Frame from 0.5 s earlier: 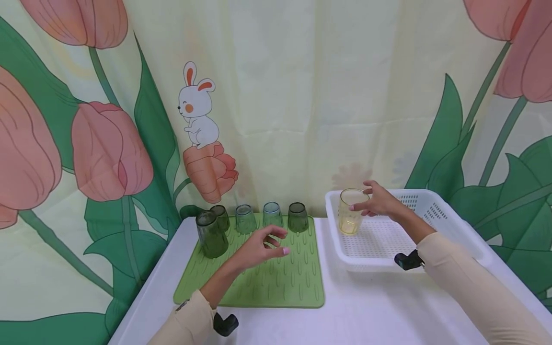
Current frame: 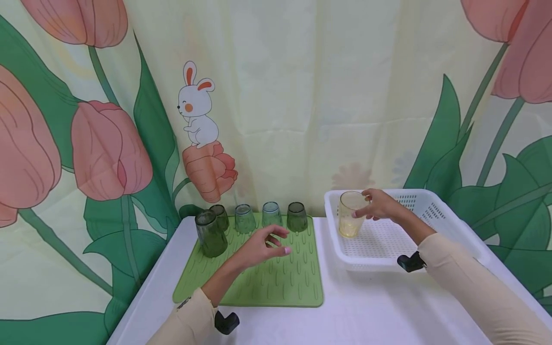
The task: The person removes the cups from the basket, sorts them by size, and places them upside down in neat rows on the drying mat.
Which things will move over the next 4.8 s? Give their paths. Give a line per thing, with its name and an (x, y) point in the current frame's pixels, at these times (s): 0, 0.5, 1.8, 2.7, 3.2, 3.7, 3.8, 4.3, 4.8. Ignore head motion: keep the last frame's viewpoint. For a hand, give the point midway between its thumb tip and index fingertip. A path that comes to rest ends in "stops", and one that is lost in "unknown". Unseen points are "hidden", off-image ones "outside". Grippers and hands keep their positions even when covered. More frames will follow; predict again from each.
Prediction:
tall yellow transparent cup: (352, 215) (354, 222) (326, 248) (316, 249) (313, 250) (310, 250) (310, 251) (313, 254) (307, 253)
left hand: (293, 243) (297, 239) (322, 237) (316, 233) (312, 233) (298, 240) (297, 241) (295, 250) (288, 257)
right hand: (361, 205) (361, 210) (334, 240) (316, 268) (310, 275) (326, 271) (330, 269) (337, 260) (332, 246)

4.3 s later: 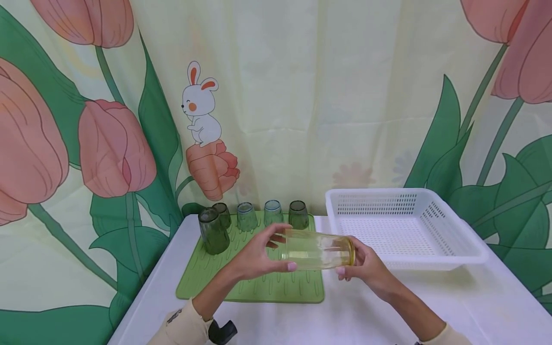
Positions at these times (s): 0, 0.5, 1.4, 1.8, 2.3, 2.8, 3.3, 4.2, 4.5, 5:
tall yellow transparent cup: (315, 250) (308, 249) (285, 250) (274, 233) (262, 228) (256, 226) (252, 226) (245, 228) stops
left hand: (297, 246) (289, 253) (274, 265) (251, 273) (223, 279) (210, 283) stops
right hand: (338, 257) (333, 243) (296, 234) (281, 220) (267, 215) (258, 212) (253, 212) (245, 217) (246, 216) (256, 214)

